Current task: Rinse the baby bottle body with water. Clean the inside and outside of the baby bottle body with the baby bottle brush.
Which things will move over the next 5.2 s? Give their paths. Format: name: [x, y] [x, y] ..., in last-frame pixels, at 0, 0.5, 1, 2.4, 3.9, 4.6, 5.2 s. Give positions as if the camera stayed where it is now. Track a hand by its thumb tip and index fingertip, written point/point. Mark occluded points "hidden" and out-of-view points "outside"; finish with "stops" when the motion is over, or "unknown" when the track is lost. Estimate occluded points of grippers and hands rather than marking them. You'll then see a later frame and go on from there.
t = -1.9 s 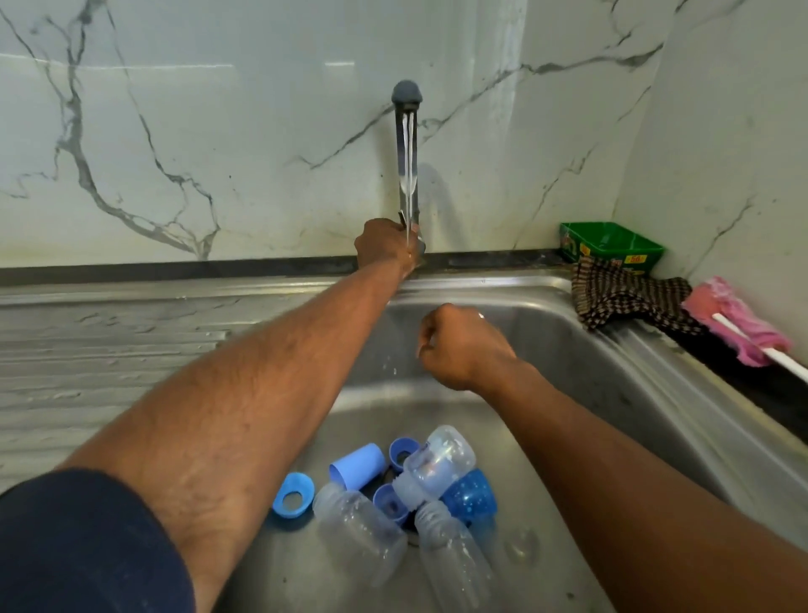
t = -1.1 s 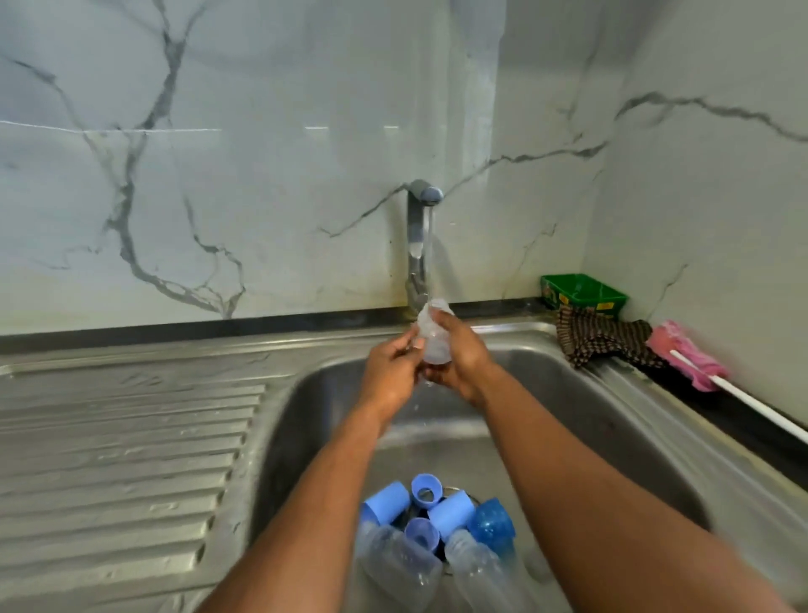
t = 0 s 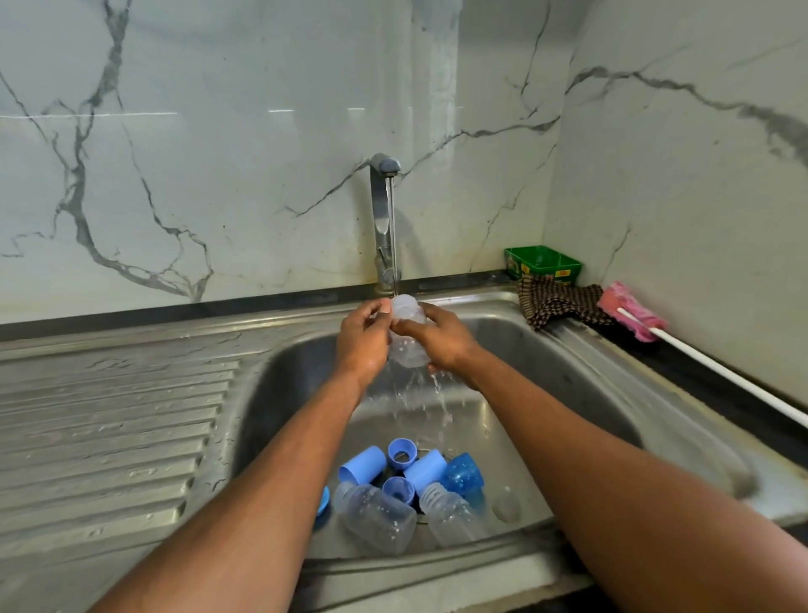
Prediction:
small clear baby bottle with printed design: [408, 331] [390, 340] [397, 341] [412, 352] [453, 349] [353, 333] [358, 357]
pink sponge bottle brush with white handle: [682, 346] [682, 346] [682, 346] [682, 346] [728, 376] [455, 390] [504, 378]
left hand: [385, 305]/[393, 300] [369, 318]/[378, 325] [364, 324]/[372, 341] [343, 259]/[369, 282] [447, 301]/[459, 336] [326, 301]/[389, 346] [341, 305]/[385, 343]
right hand: [393, 321]/[406, 305] [379, 366]/[398, 325] [384, 359]/[407, 314] [390, 370]/[415, 331] [632, 335]/[646, 312] [352, 401]/[307, 346] [389, 352]/[357, 305]

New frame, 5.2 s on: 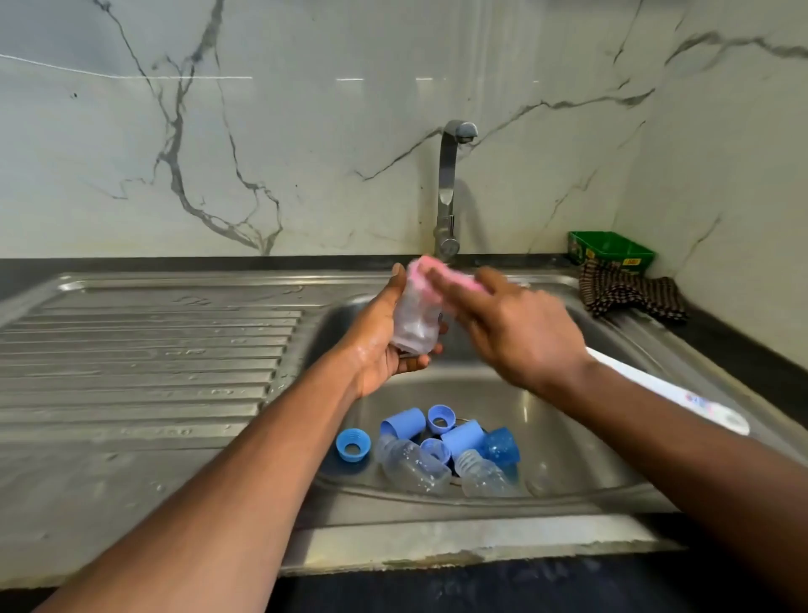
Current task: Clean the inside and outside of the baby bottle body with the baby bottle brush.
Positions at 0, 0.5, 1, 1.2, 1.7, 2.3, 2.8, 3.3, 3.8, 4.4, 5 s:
small clear baby bottle with printed design: [417, 316] [429, 317] [420, 312] [425, 296] [422, 299] [414, 296] [413, 302] [411, 296] [422, 313] [405, 234] [461, 257]
pink sponge bottle brush with white handle: [568, 344] [588, 345] [599, 348] [570, 361] [566, 348] [559, 349] [559, 333] [540, 349] [570, 347] [540, 332] [549, 362]
left hand: [405, 265]/[443, 307] [426, 279]/[449, 303] [408, 273]/[451, 299] [409, 262]/[453, 298] [404, 259]/[445, 287] [413, 269]/[445, 288] [400, 269]/[433, 281] [393, 273]/[431, 292] [419, 277]/[443, 283] [401, 192]/[383, 214] [482, 245]/[438, 230]
right hand: [449, 312]/[423, 264] [462, 304]/[439, 258] [463, 307]/[449, 267] [430, 353]/[402, 316] [441, 320]/[424, 280] [439, 325]/[422, 284] [440, 297]/[427, 254] [417, 350]/[391, 309] [448, 302]/[434, 256] [470, 272]/[455, 279] [480, 306]/[466, 315]

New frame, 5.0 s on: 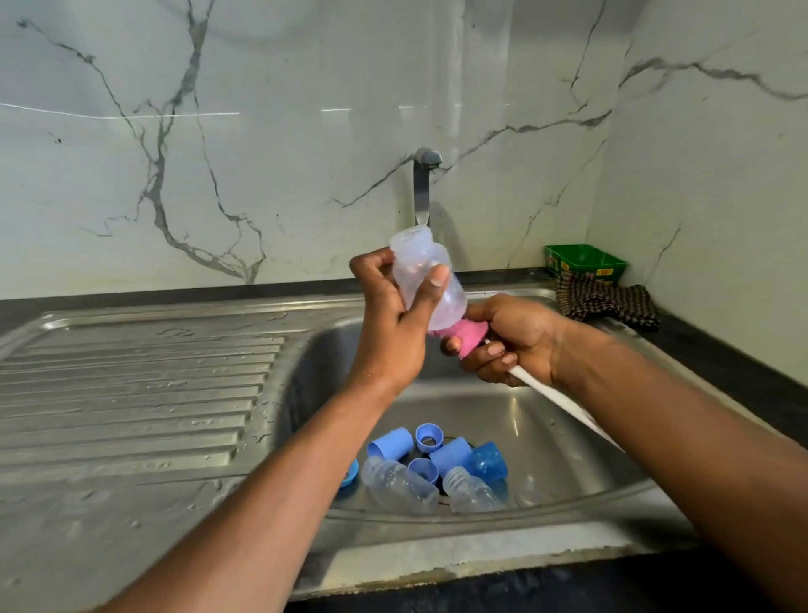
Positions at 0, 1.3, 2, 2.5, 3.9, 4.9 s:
small clear baby bottle with printed design: [427, 278] [381, 314] [387, 309] [375, 312] [385, 323] [382, 296]
pink sponge bottle brush with white handle: [520, 374] [427, 305] [433, 283] [425, 285] [444, 293] [447, 282]
left hand: [444, 265]/[404, 253] [367, 275]/[386, 277] [373, 276]/[396, 286] [353, 273]/[379, 280] [410, 281]/[398, 292] [355, 257]/[399, 270]
right hand: [453, 323]/[439, 333] [398, 293]/[394, 255] [418, 277]/[409, 237] [411, 282]/[402, 235] [420, 286]/[415, 248] [422, 272]/[419, 236]

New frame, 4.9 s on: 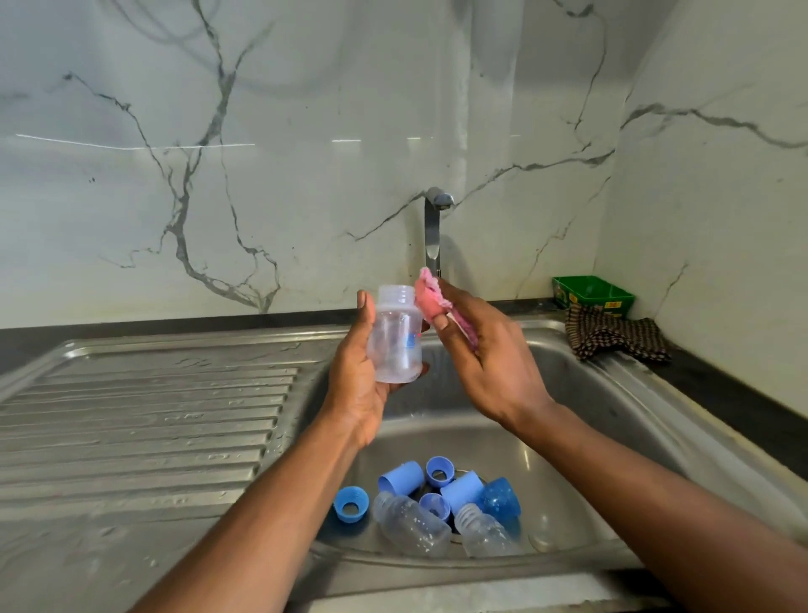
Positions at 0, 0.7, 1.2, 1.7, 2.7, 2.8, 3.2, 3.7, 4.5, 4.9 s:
small clear baby bottle with printed design: [396, 335] [383, 350] [390, 369] [393, 373] [395, 390] [373, 385] [384, 373] [360, 363] [381, 331] [368, 371]
pink sponge bottle brush with white handle: [460, 322] [540, 348] [573, 348] [557, 366] [507, 381] [474, 379] [474, 375] [455, 378] [454, 380] [461, 384]
left hand: [371, 298]/[413, 309] [408, 380]/[381, 338] [399, 399]/[387, 354] [387, 401]/[382, 357] [390, 419]/[397, 372] [373, 410]/[373, 368] [386, 400]/[384, 352] [343, 319]/[339, 348] [360, 321]/[357, 323] [358, 336]/[350, 366]
right hand: [436, 313]/[432, 277] [402, 321]/[393, 313] [408, 350]/[400, 350] [413, 374]/[419, 360] [427, 394]/[476, 375] [445, 386]/[476, 376] [440, 380]/[459, 382] [424, 371]/[452, 380] [443, 364]/[456, 390] [431, 381]/[463, 390]

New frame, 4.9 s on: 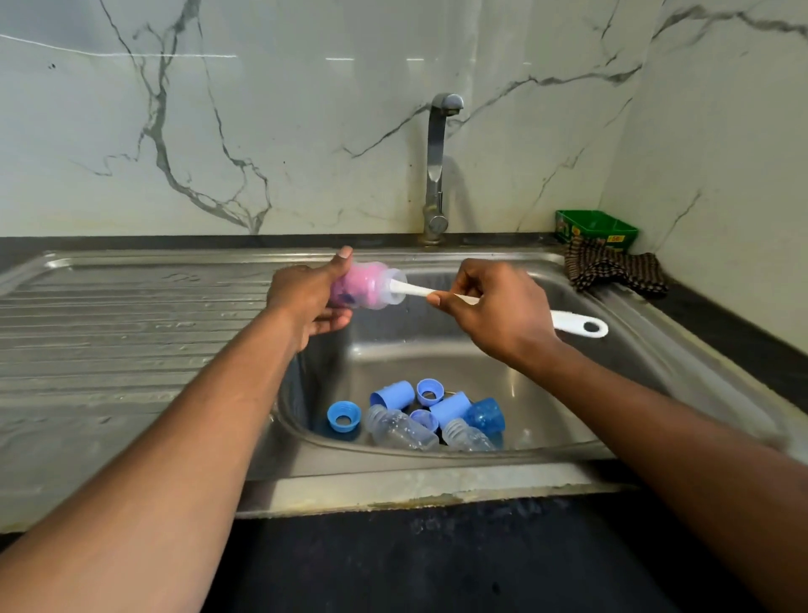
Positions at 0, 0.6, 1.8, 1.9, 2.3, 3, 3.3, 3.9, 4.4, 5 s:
small clear baby bottle with printed design: [365, 286] [383, 277] [314, 247] [361, 255] [362, 246] [358, 257] [341, 246] [301, 236] [371, 248] [371, 245]
pink sponge bottle brush with white handle: [460, 300] [472, 296] [424, 287] [426, 288] [424, 287] [423, 298] [416, 295] [435, 293] [442, 288] [454, 283]
left hand: [356, 247]/[346, 280] [369, 255]/[350, 266] [320, 217]/[301, 223] [360, 224]/[343, 229] [370, 219]/[347, 222] [354, 222]/[341, 238] [338, 215]/[334, 230] [296, 197]/[286, 222] [368, 218]/[356, 234] [358, 207]/[352, 223]
right hand: [429, 296]/[461, 307] [437, 283]/[475, 305] [437, 291]/[441, 310] [427, 288]/[429, 307] [423, 289]/[430, 309] [419, 298]/[438, 312] [415, 296]/[434, 311] [447, 277]/[441, 308] [430, 292]/[440, 298] [437, 282]/[448, 289]

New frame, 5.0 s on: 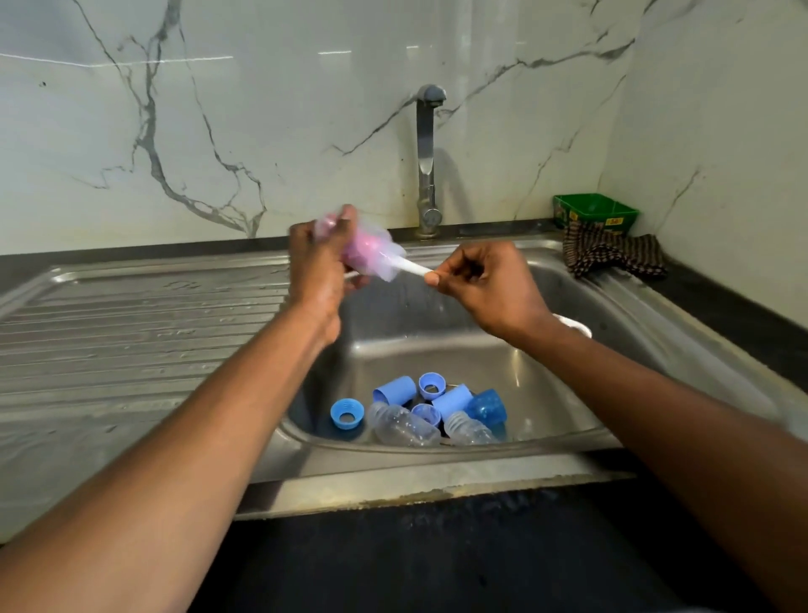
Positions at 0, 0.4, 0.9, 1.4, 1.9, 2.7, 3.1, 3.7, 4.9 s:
small clear baby bottle with printed design: [360, 244] [359, 236] [332, 237] [355, 247] [346, 237] [342, 235] [352, 232] [358, 245] outside
pink sponge bottle brush with white handle: [444, 278] [430, 277] [437, 277] [457, 265] [440, 258] [433, 249] [439, 255] [449, 279] [115, 370]
left hand: [344, 207]/[339, 223] [346, 206]/[335, 216] [328, 207]/[301, 204] [376, 223]/[333, 251] [334, 218]/[345, 233] [352, 209]/[356, 227] [338, 210]/[371, 236] [358, 229]/[359, 251] outside
right hand: [427, 277]/[438, 284] [421, 277]/[433, 288] [439, 282]/[438, 288] [473, 270]/[457, 273] [443, 262]/[438, 277] [440, 258]/[432, 266] [442, 258]/[434, 269] [452, 283]/[448, 282] [45, 369]/[37, 350]

